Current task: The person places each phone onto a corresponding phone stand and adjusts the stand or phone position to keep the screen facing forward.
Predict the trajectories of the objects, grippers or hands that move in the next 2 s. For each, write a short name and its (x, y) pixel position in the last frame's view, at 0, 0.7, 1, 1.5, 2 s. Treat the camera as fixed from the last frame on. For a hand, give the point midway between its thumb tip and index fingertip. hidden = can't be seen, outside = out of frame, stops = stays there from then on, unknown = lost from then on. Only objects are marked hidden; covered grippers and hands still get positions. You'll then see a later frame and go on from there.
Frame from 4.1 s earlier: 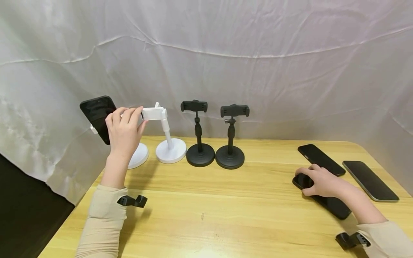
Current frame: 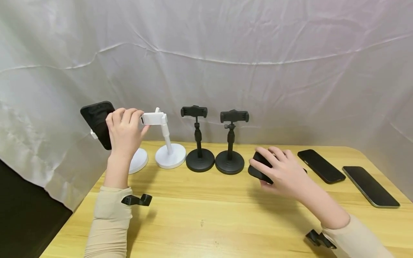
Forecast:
black smartphone: (268, 171) (257, 170) (252, 170) (244, 165) (233, 160)
right hand: (257, 170) (244, 170) (241, 171) (232, 168) (224, 163)

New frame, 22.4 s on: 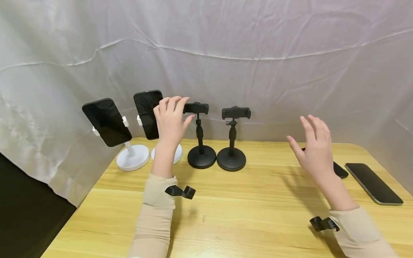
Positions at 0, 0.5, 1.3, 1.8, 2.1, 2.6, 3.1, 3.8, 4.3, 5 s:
black smartphone: (329, 165) (329, 165) (329, 165) (329, 165) (329, 165) (329, 165) (322, 161) (324, 162) (324, 163) (321, 162)
right hand: (296, 128) (314, 125) (329, 126) (331, 128) (325, 129) (318, 133) (308, 142) (306, 148) stops

